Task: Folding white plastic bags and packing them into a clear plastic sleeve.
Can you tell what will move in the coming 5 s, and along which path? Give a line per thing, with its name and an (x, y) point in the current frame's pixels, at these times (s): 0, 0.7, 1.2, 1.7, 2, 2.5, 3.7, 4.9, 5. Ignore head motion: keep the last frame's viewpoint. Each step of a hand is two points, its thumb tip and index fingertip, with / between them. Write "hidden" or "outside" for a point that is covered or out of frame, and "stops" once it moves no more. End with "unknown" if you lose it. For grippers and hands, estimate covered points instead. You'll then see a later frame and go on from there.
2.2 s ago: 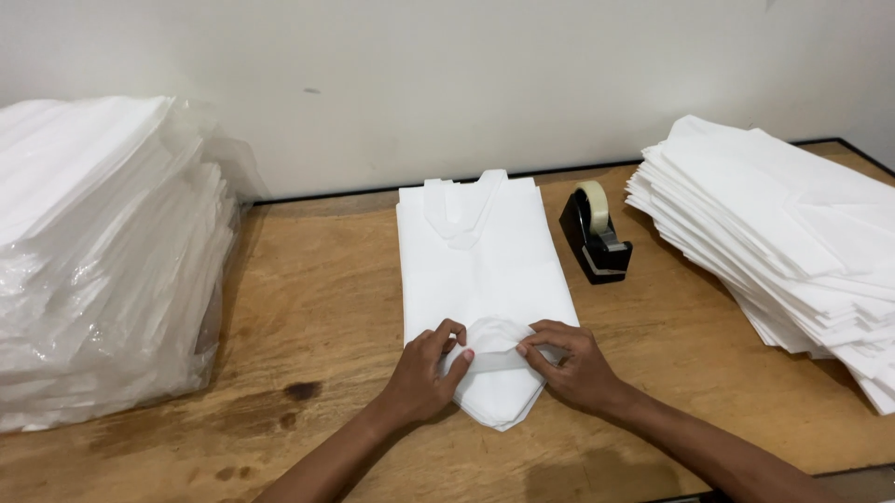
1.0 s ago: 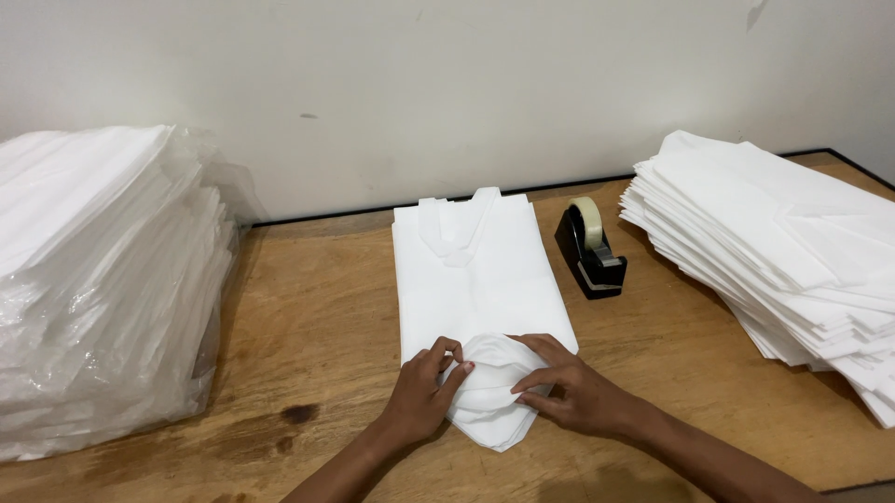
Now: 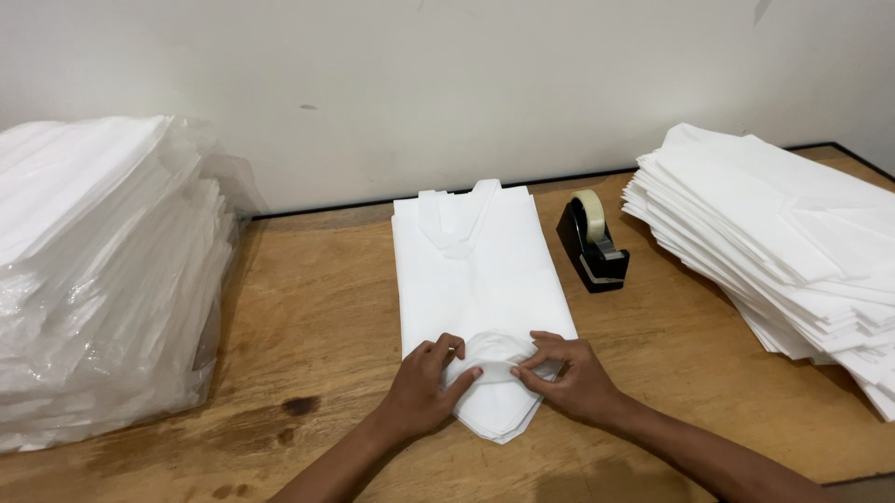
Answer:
left hand: (479, 373)/(462, 362) (475, 368)/(458, 363) (475, 367)/(460, 362) (476, 366)/(459, 362) (476, 366)/(460, 361) (476, 391)/(461, 361) (470, 368)/(458, 357) stops
right hand: (516, 376)/(516, 368) (527, 427)/(504, 402) (522, 401)/(515, 396) (522, 405)/(511, 396) (520, 387)/(510, 382) (523, 379)/(515, 374) (518, 385)/(508, 379) (516, 416)/(509, 398) (515, 420)/(509, 400)

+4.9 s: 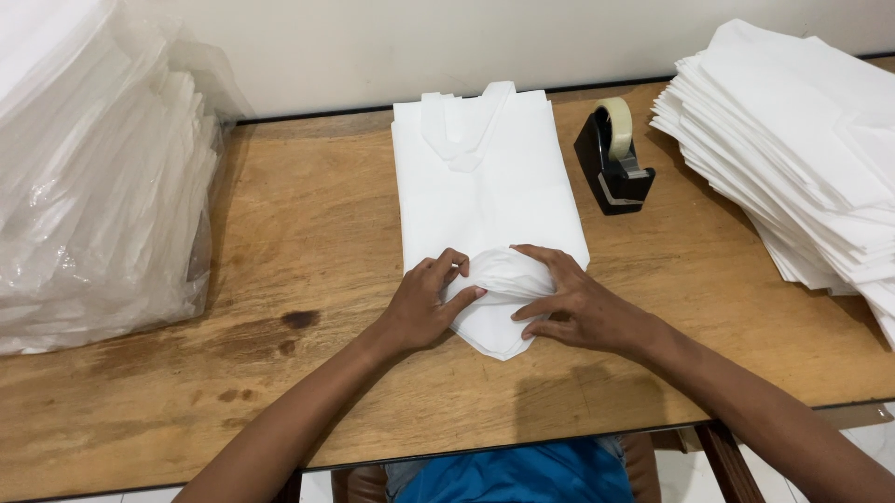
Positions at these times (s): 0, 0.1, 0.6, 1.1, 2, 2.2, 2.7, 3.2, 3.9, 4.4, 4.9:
left hand: (478, 291)/(465, 277) (477, 291)/(464, 276) (478, 292)/(466, 276) (487, 327)/(469, 281) (478, 293)/(464, 276) (481, 299)/(466, 276) (481, 305)/(469, 280) (478, 294)/(464, 273) (486, 342)/(467, 272) (485, 321)/(477, 296) (528, 307)/(526, 261)
right hand: (522, 336)/(516, 320) (521, 340)/(516, 321) (522, 319)/(517, 313) (523, 303)/(521, 299) (523, 328)/(519, 321) (526, 309)/(523, 305) (527, 310)/(534, 303) (522, 356)/(512, 322) (519, 305)/(529, 305) (523, 321)/(522, 283) (572, 299)/(563, 258)

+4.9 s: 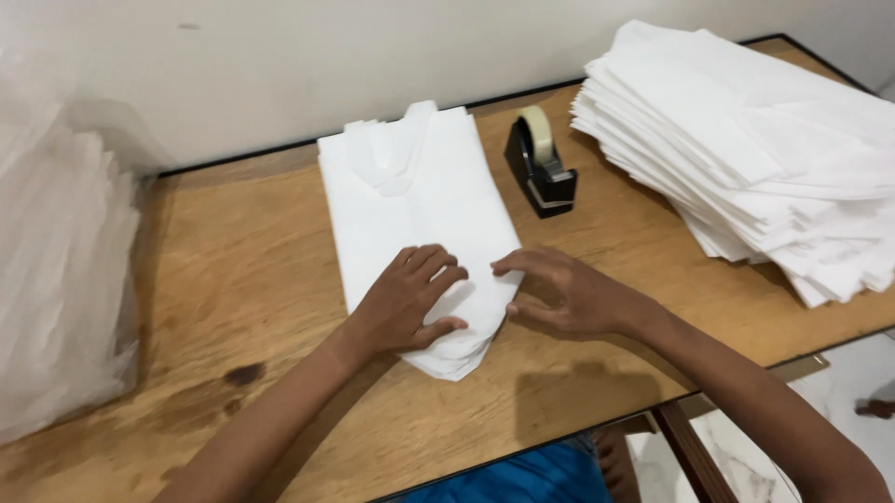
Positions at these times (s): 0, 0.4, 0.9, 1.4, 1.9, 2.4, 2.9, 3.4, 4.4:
thick stack of white bags: (420, 231) (432, 217) stops
thin bunch of white bags: (734, 105) (734, 105) (737, 100) (695, 118) (426, 92) (384, 240) (386, 245) (401, 227) (420, 225)
left hand: (469, 325)/(464, 278) (598, 189)/(620, 156) (634, 151)/(682, 111) (660, 84)/(677, 82) (453, 119)/(476, 116) (434, 259)/(411, 214) (331, 213)/(303, 199) (314, 198)/(315, 188) (349, 230)/(321, 215)
right hand: (510, 311)/(495, 272) (667, 200)/(682, 147) (725, 198)/(769, 151) (740, 231)/(756, 186) (588, 129)/(577, 101) (491, 160)/(449, 152) (472, 163)/(494, 135) (450, 95)/(479, 83) (455, 165)/(478, 148)

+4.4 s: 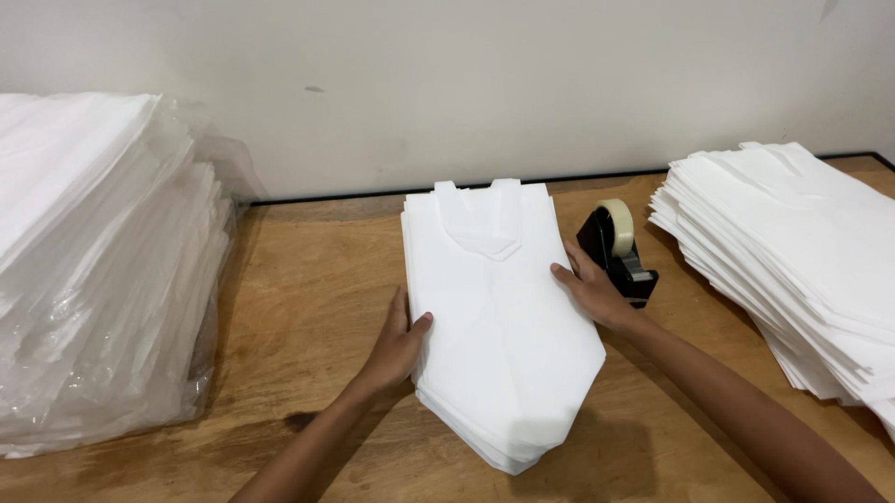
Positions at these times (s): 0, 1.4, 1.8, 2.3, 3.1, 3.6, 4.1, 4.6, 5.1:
thick stack of white bags: (496, 342) (504, 329) (510, 323) stops
thin bunch of white bags: (501, 310) (503, 306) (510, 301) (518, 298) (502, 306) stops
left hand: (436, 308)/(405, 281) (430, 315)/(411, 285) (436, 311)/(416, 282) (445, 304)/(417, 278) outside/(18, 388) outside outside outside outside
right hand: (543, 257)/(562, 237) (572, 294)/(575, 270) (579, 290)/(581, 263) (590, 288)/(594, 268) (204, 339)/(164, 305) outside outside outside outside

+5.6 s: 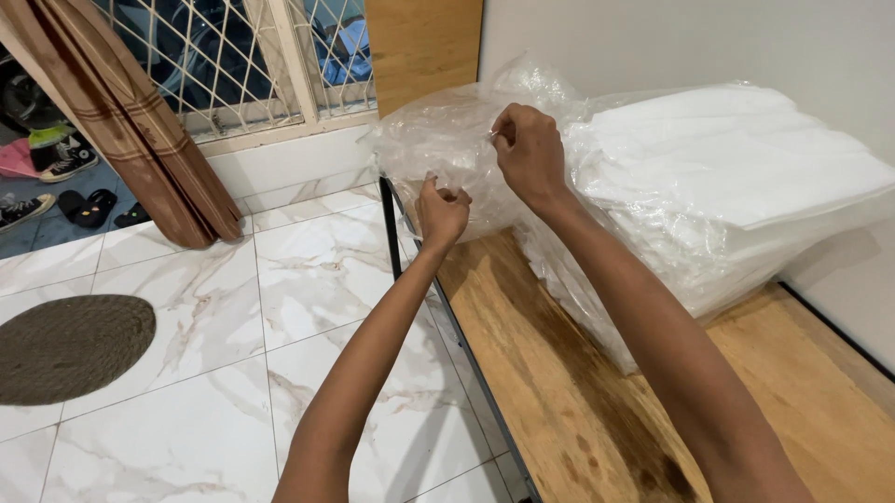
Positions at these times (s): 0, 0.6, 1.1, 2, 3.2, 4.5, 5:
clear plastic sleeve: (454, 147) (452, 138) (488, 59) (629, 309) (862, 436) (893, 455) (828, 472)
left hand: (460, 192)/(435, 176) (460, 202)/(462, 197) (432, 196)/(413, 172) (571, 195)/(644, 93) (680, 294)/(693, 309) (806, 344)/(802, 331) (841, 313)/(792, 289)
right hand: (499, 140)/(495, 134) (473, 169)/(474, 164) (519, 21)/(541, 50) outside outside outside outside

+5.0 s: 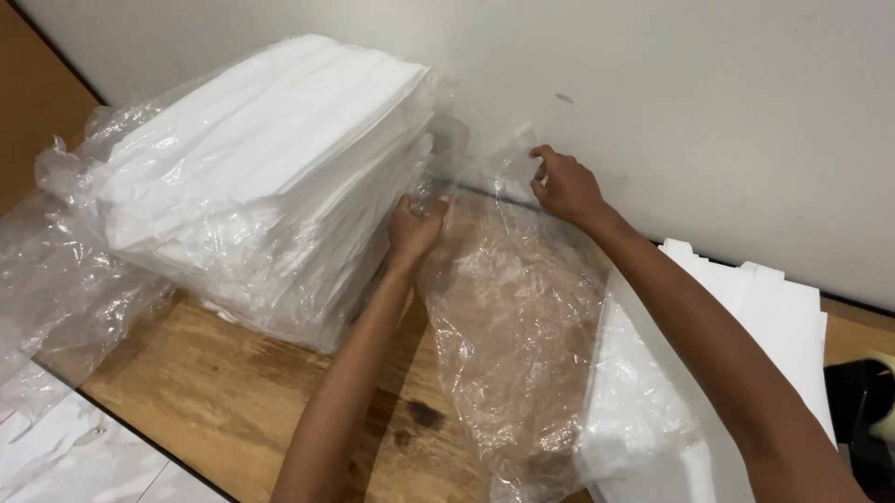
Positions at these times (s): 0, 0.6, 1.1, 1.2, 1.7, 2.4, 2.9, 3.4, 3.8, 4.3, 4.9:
thin bunch of white bags: (706, 391) (706, 391) (706, 391) (706, 391) (706, 391) (706, 391) (706, 391) (706, 391) (693, 405) (675, 424) (679, 435)
clear plastic sleeve: (515, 321) (514, 309) (516, 313) (514, 314) (508, 319) (504, 320) (494, 309) (505, 334) (495, 313) (490, 315) (506, 349)
left hand: (453, 200)/(427, 198) (492, 219)/(492, 183) (492, 223)/(468, 183) (488, 221)/(459, 182) (463, 215)/(446, 168) (479, 226)/(459, 200) (577, 278)/(571, 245) (597, 403)/(603, 349) (555, 382)/(551, 356) (561, 394)/(553, 338) outside
right hand: (539, 184)/(535, 156) (535, 159)/(535, 151) (481, 206)/(474, 188) (482, 215)/(475, 184) (478, 233)/(469, 201) (486, 236)/(483, 207) (588, 291)/(589, 254) (700, 493)/(703, 423) outside/(678, 453) outside/(675, 474) outside

